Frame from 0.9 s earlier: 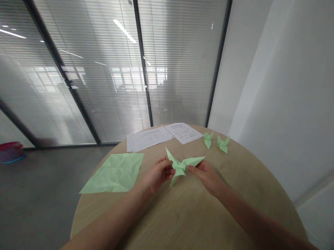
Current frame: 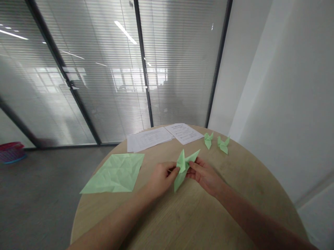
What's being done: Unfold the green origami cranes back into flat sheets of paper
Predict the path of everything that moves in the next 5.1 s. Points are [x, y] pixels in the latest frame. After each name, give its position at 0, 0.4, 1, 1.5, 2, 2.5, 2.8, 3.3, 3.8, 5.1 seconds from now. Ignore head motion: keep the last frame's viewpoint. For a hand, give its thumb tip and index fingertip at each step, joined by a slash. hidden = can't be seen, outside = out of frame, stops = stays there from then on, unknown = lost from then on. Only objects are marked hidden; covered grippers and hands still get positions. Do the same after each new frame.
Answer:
green origami crane: [183, 166] [181, 166] [182, 168] [182, 167] [182, 166] [183, 168] [182, 168] [183, 167] [184, 166] [180, 172]
left hand: [180, 169]/[182, 176] [180, 167]/[180, 169] [179, 165]/[174, 167] [180, 173]/[182, 163] [178, 166]/[178, 165] [178, 168]/[176, 164] [177, 162]/[177, 169] [178, 166]/[174, 164] [177, 167]/[180, 164] unknown
right hand: [189, 162]/[186, 161] [185, 168]/[184, 168] [185, 171]/[189, 170] [184, 166]/[185, 169] [184, 168]/[186, 167] [187, 165]/[191, 165] [186, 167]/[189, 167] [186, 171]/[184, 162] [190, 166]/[187, 159] [187, 175]/[180, 176]

